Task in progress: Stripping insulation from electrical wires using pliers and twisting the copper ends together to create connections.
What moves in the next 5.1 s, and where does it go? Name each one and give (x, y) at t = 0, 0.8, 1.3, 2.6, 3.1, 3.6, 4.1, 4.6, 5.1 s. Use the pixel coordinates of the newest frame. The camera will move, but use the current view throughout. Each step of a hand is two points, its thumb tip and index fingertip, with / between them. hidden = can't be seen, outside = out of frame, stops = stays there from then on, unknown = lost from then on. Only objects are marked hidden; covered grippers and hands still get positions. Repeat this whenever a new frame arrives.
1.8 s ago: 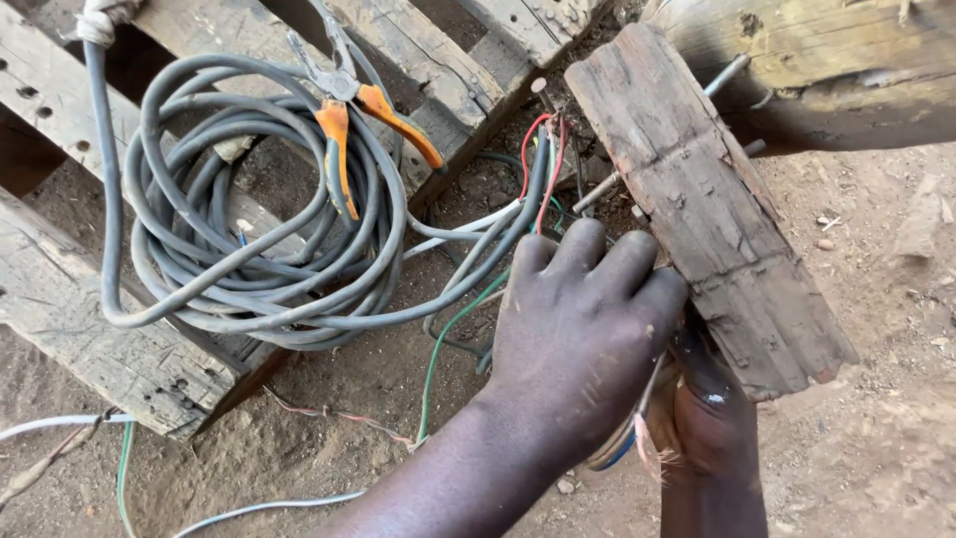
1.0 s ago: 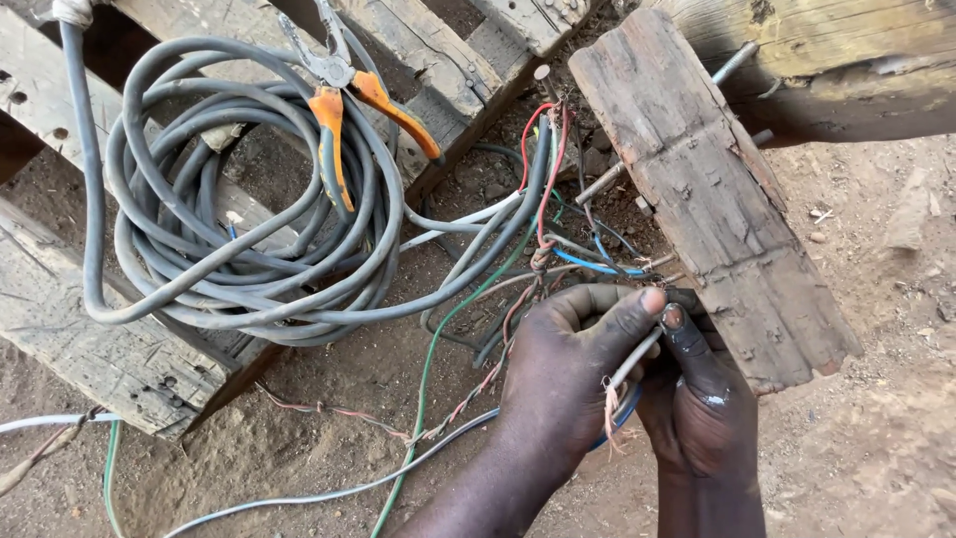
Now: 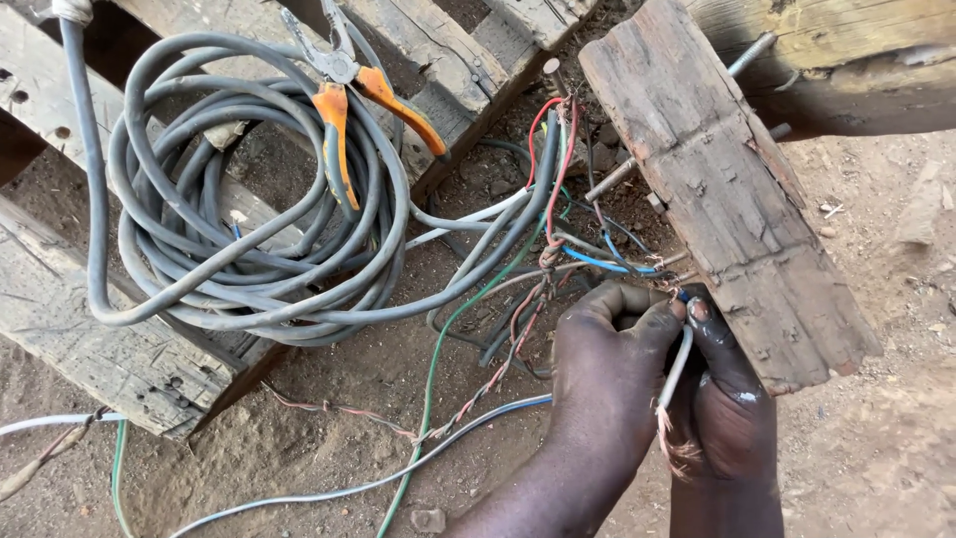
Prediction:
grey and blue twin wire with stripped ends: (672, 381) (681, 397) (710, 412) (660, 449) (705, 338) (640, 362) (416, 432) (335, 481) (569, 374)
left hand: (679, 307)/(674, 323) (676, 314)/(675, 315) (682, 283)/(672, 322) (683, 277)/(677, 279) (675, 268)/(669, 297) (636, 368)/(650, 275) (639, 295)/(644, 299) (649, 295)/(616, 238) (623, 262)/(580, 217)
right hand: (693, 310)/(684, 296) (686, 324)/(683, 302) (688, 322)/(679, 296) (686, 316)/(682, 287) (681, 354)/(670, 340) (657, 358)/(659, 344) (653, 324)/(660, 309) (660, 312)/(665, 303) (670, 314)/(672, 300)

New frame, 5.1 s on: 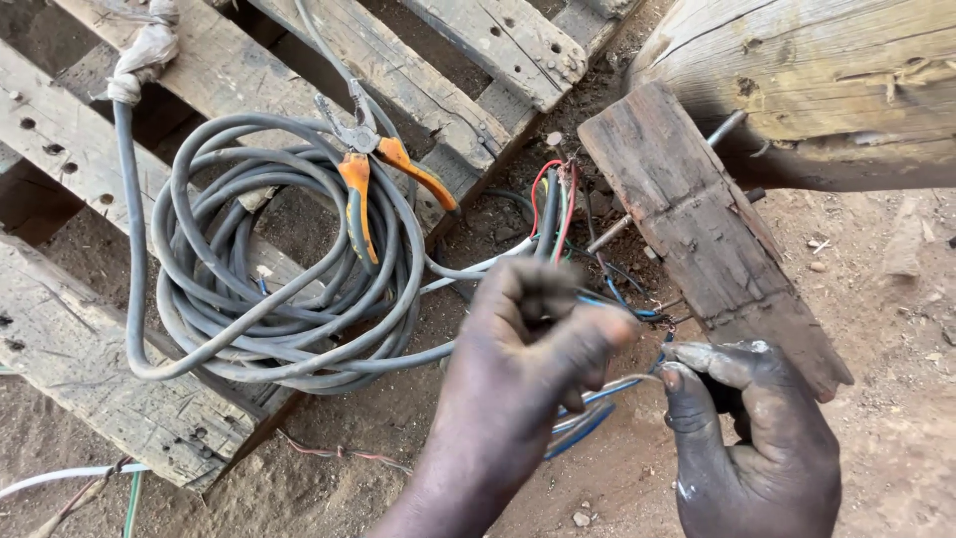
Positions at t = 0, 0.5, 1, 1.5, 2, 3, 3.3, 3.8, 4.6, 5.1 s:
grey and blue twin wire with stripped ends: (583, 421) (607, 383) (557, 384) (548, 312) (550, 314) (513, 368) (548, 349) (549, 354) (544, 343) (540, 339)
left hand: (630, 322)/(587, 278) (604, 285)/(576, 347) (604, 233)/(599, 226) (583, 90)/(521, 131) (564, 123)/(541, 163) (568, 160)/(566, 182) (568, 167)/(565, 183) (550, 164)/(561, 182) (574, 181)/(576, 181) (575, 179)/(583, 192)
right hand: (674, 363)/(676, 350) (638, 359)/(655, 337) (622, 269)/(631, 255) (587, 186)/(595, 175) (578, 203)/(587, 200) (574, 246)/(567, 272) (567, 234)/(587, 240) (565, 175)/(558, 162) (588, 147)/(623, 169) (595, 140)/(607, 179)

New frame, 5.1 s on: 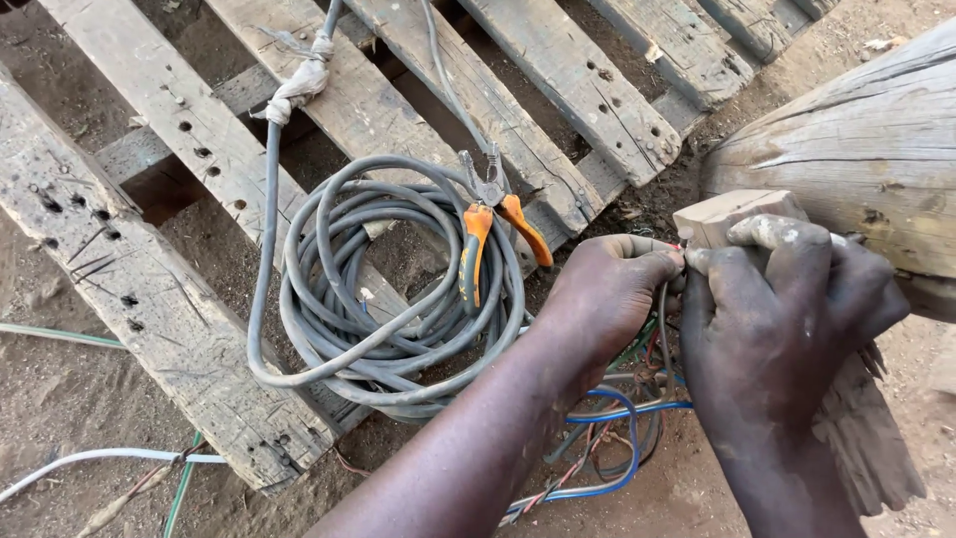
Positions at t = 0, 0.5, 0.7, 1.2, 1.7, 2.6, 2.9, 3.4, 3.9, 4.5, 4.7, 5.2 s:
grey and blue twin wire with stripped ends: (629, 411) (632, 415) (635, 415) (640, 427) (642, 423) (639, 425) (645, 428) (648, 432) (646, 428) (645, 426) (640, 430) (645, 437)
left hand: (681, 266)/(690, 280) (685, 268)/(673, 260) (683, 272)/(679, 263) (668, 265)/(681, 264) (668, 256)/(675, 258) (671, 246)/(675, 276) (688, 257)/(690, 272) (685, 266)/(685, 273) (682, 260)/(688, 272) (680, 261)/(693, 269) (690, 267)/(685, 277) (688, 256)/(675, 266)
right hand: (715, 239)/(722, 276) (709, 256)/(713, 283) (724, 291)/(702, 279) (687, 307)/(708, 286) (726, 283)/(734, 290) (692, 283)/(704, 297) (696, 276)/(709, 287) (727, 256)/(723, 249) (729, 250)/(719, 256) (718, 285)/(709, 273) (738, 321)/(727, 310) (926, 417)/(940, 407)

